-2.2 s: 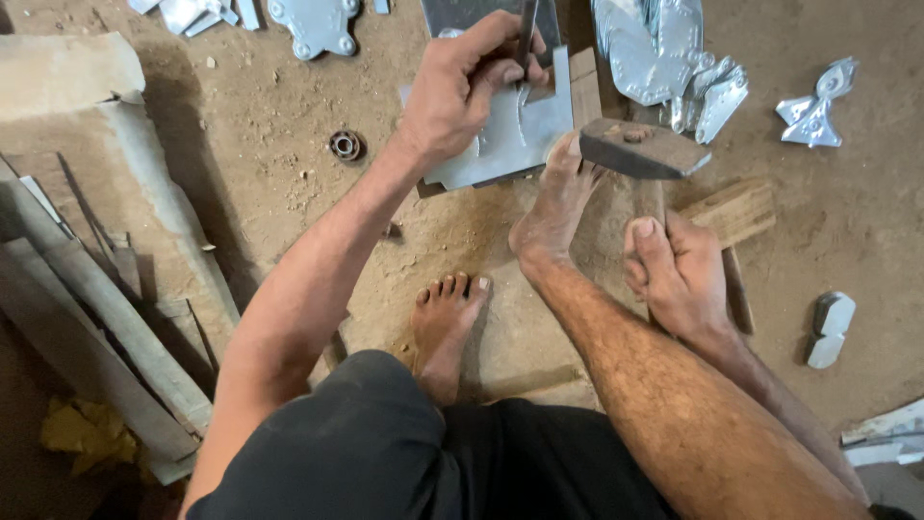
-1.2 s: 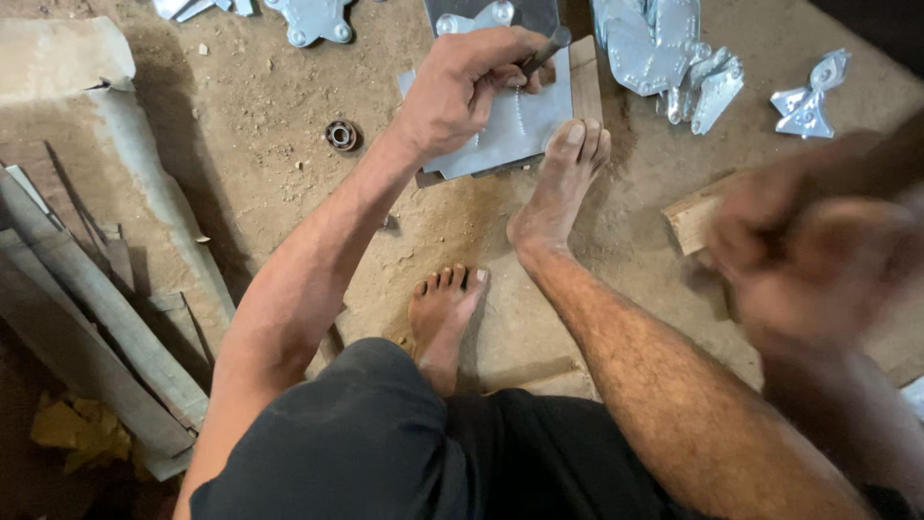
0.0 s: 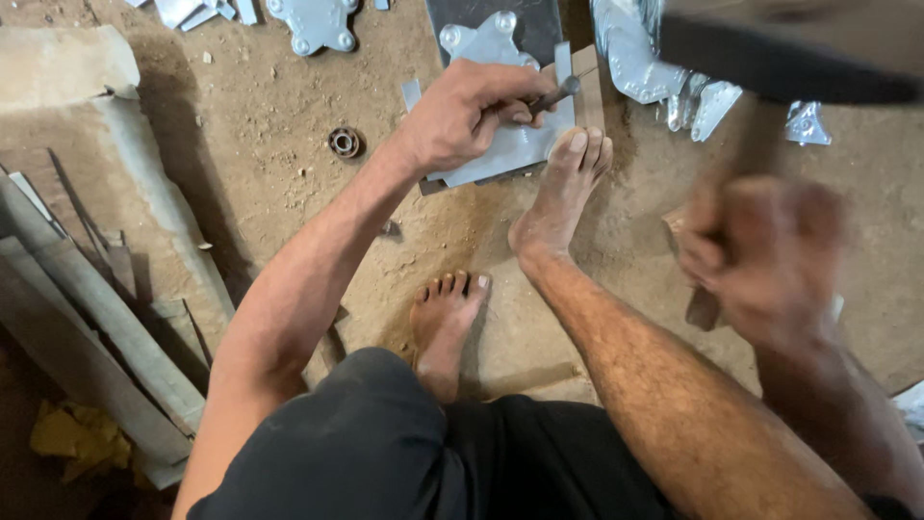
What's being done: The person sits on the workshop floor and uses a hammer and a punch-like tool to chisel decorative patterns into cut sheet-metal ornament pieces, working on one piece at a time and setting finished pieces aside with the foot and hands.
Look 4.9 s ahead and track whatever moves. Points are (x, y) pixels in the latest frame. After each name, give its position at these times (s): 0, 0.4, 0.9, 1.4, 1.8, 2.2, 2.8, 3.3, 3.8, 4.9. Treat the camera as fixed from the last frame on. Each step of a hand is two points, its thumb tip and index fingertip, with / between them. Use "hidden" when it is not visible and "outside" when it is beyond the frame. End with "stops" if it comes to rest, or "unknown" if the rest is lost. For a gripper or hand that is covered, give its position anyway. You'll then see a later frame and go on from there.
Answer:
steel hammer with wooden handle: (765, 108) (683, 116) (864, 192) (677, 185) (598, 214) stops
slim steel punch: (553, 95) (554, 103) (553, 109) (534, 55) (459, 108) (397, 153) (283, 43) (307, 4) (367, 85) (69, 108)
shaped metal plate with dotted pattern: (494, 118) (494, 118) (494, 118) (494, 118) (480, 115) (449, 35) (425, 14) (508, 21) (507, 90) (439, 95)
left hand: (494, 109)/(550, 88) (504, 115)/(552, 101) (507, 119)/(553, 106) (517, 78)/(540, 67) (479, 17)/(466, 10) (447, 156)/(420, 164) (370, 66)/(320, 60) (416, 39)/(346, 46) (438, 105)/(392, 112) (126, 116)/(93, 127)
right hand: (777, 190)/(720, 235) (676, 189)/(660, 238) (854, 292)/(773, 279) (660, 228)/(655, 257) (630, 214)/(643, 203) (583, 53)/(592, 31) (516, 1)/outside (592, 76)/(608, 52) (576, 103)/(587, 91) (656, 33)/outside

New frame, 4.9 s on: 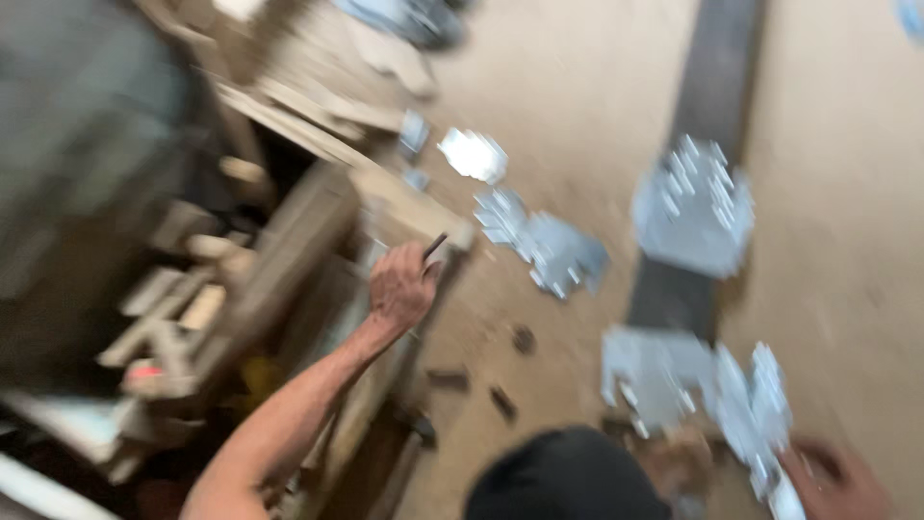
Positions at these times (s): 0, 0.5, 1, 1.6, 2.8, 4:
slim steel punch: (430, 250) hidden hidden (571, 323) (575, 311) (701, 402)
shaped metal plate with dotted pattern: (657, 376) (657, 376) (657, 376) (676, 361) (667, 357) (667, 357)
left hand: (449, 268)/(428, 261) (405, 246)/(396, 234) (407, 249)/(400, 243) (606, 357)/(579, 340) (604, 325)/(594, 315) (670, 389)/(708, 395)

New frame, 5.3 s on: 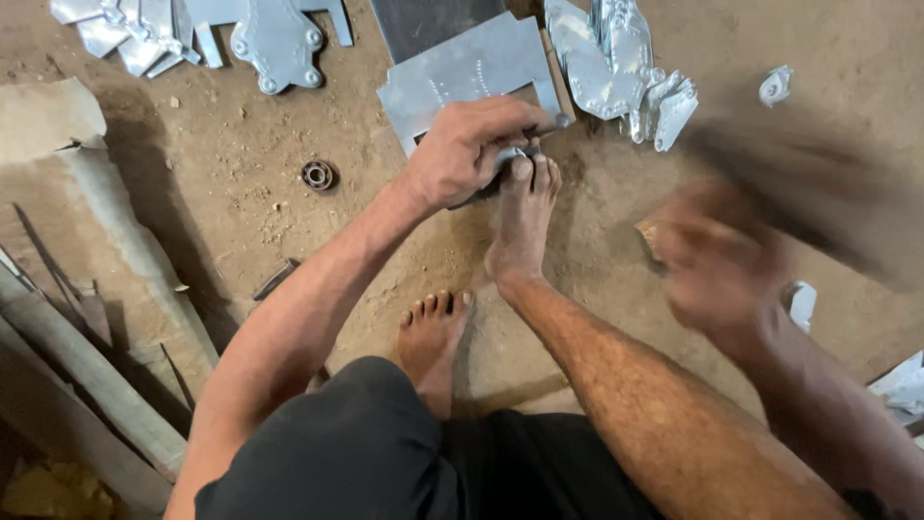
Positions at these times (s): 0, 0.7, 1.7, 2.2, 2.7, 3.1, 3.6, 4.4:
steel hammer with wooden handle: (780, 209) (727, 160) (719, 161) (727, 165) (683, 201) (623, 203) (700, 179) (557, 134)
slim steel punch: (541, 133) (542, 137) (526, 105) (524, 116) (520, 74) (457, 78) (475, 115) (480, 125)
shaped metal plate with dotted pattern: (469, 92) (469, 92) (469, 92) (469, 92) (469, 92) (491, 91) stops
left hand: (500, 138)/(543, 115) (499, 146)/(542, 123) (499, 127)/(531, 111) (501, 131)/(538, 119) (498, 102)/(525, 98) (462, 102)/(481, 81) (453, 130)/(476, 103) (455, 132)/(479, 106)
right hand: (677, 202)/(671, 222) (663, 224)/(662, 235) (708, 232)/(685, 251) (711, 245)/(683, 257) (662, 248)/(644, 280) (618, 254)/(614, 287) (640, 231)/(630, 232) (597, 197)/(615, 207)

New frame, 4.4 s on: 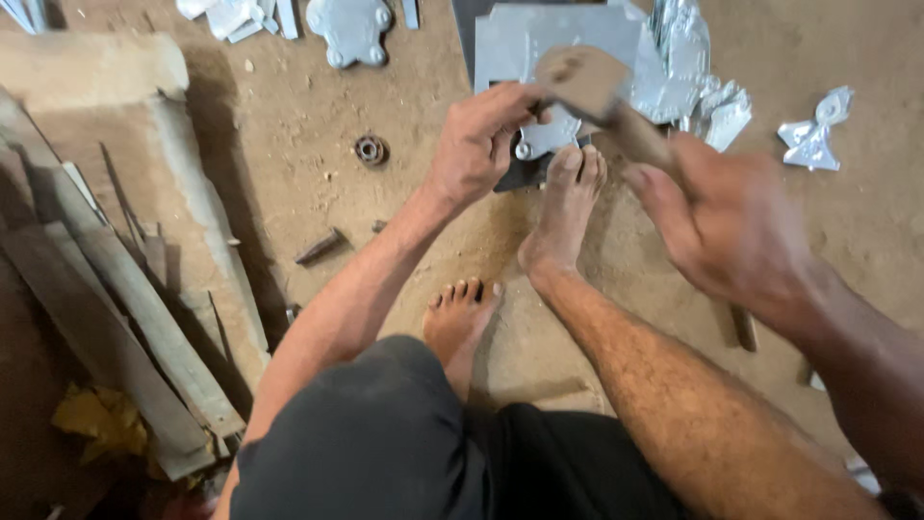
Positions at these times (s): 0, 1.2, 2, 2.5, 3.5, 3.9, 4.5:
steel hammer with wooden handle: (621, 121) (716, 113) (689, 113) (775, 159) (718, 137) (622, 133) (607, 254)
slim steel punch: (540, 111) (549, 112) (533, 111) (545, 103) (542, 101) (501, 172) (455, 250)
wooden mallet: (733, 289) (733, 289) (733, 289) (733, 289) (733, 289) (737, 273) (741, 257)
left hand: (514, 117)/(542, 92) (517, 124)/(543, 103) (513, 119)/(537, 99) (518, 119)/(549, 92) (526, 117)/(546, 94) (524, 115)/(541, 101) (452, 228)/(470, 207)
right hand: (656, 184)/(671, 198) (688, 193)/(689, 210) (684, 192)/(684, 219) (707, 206)/(696, 237) (719, 240)/(717, 264) (672, 235)/(675, 248) (556, 216)/(585, 175)

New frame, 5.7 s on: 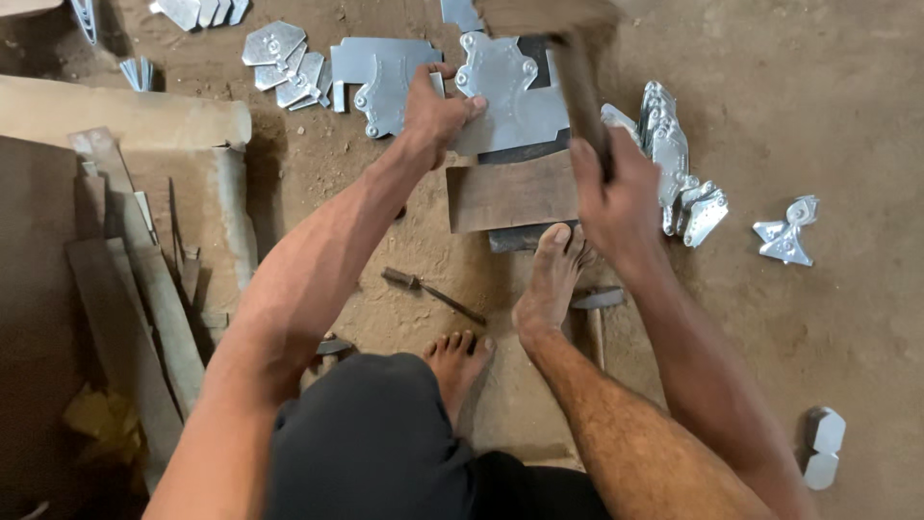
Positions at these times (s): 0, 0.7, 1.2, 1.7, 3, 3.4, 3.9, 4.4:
shaped metal plate with dotted pattern: (505, 98) (503, 95) (494, 85) (490, 86) (490, 83) (373, 80) (381, 86) (381, 86)
shaped metal plate with four bosses: (465, 12) (465, 12) (465, 12) (465, 12) (465, 12) (465, 12) outside outside
wooden mallet: (566, 43) (563, 72) (707, 114) (568, 60) (563, 48) (729, 325) (729, 341) (729, 341)
left hand: (487, 96)/(451, 64) (489, 98)/(456, 74) (545, 76)/(554, 76) (473, 89)/(431, 57) (468, 85)/(429, 52) (355, 72)/(313, 22) outside (441, 7)/(438, 12)
right hand: (581, 147)/(596, 149) (589, 197)/(605, 204) (664, 242)/(654, 223) (587, 181)/(608, 145) (607, 177)/(619, 153) (711, 340)/(738, 333) (701, 257)/(713, 248) (624, 179)/(631, 170)

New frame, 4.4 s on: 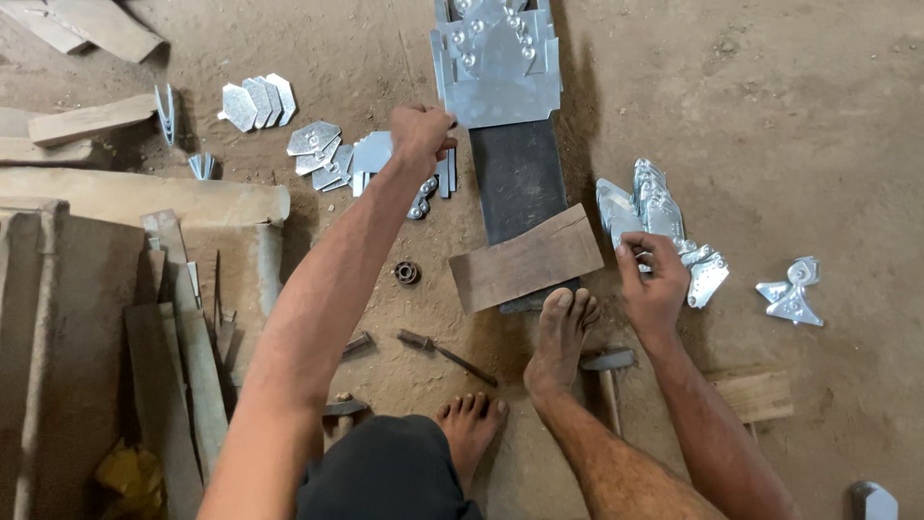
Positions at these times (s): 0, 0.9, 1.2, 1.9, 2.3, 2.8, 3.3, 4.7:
steel hammer with wooden handle: (608, 380) (608, 380) (608, 380) (607, 379) (690, 346) (546, 274) (598, 289) (556, 223)
slim steel punch: (465, 365) (465, 365) (465, 365) (478, 389) (490, 222) (470, 212) (501, 235) (514, 228)
shaped metal plate with four bosses: (498, 69) (532, 246) (536, 261) stops
left hand: (453, 109)/(451, 112) (506, 305)/(490, 242) (502, 322)/(490, 263) (482, 369)/(483, 359) (493, 236)/(501, 218) (481, 222)/(481, 203) (500, 246)/(511, 231) (502, 252)/(520, 234)
right hand: (622, 246)/(627, 237) (576, 241)/(583, 201) (585, 263)/(594, 222) (564, 343)/(582, 316) (646, 359)/(648, 345) (568, 323)/(579, 306) (612, 331)/(622, 324) (588, 272)/(609, 265)

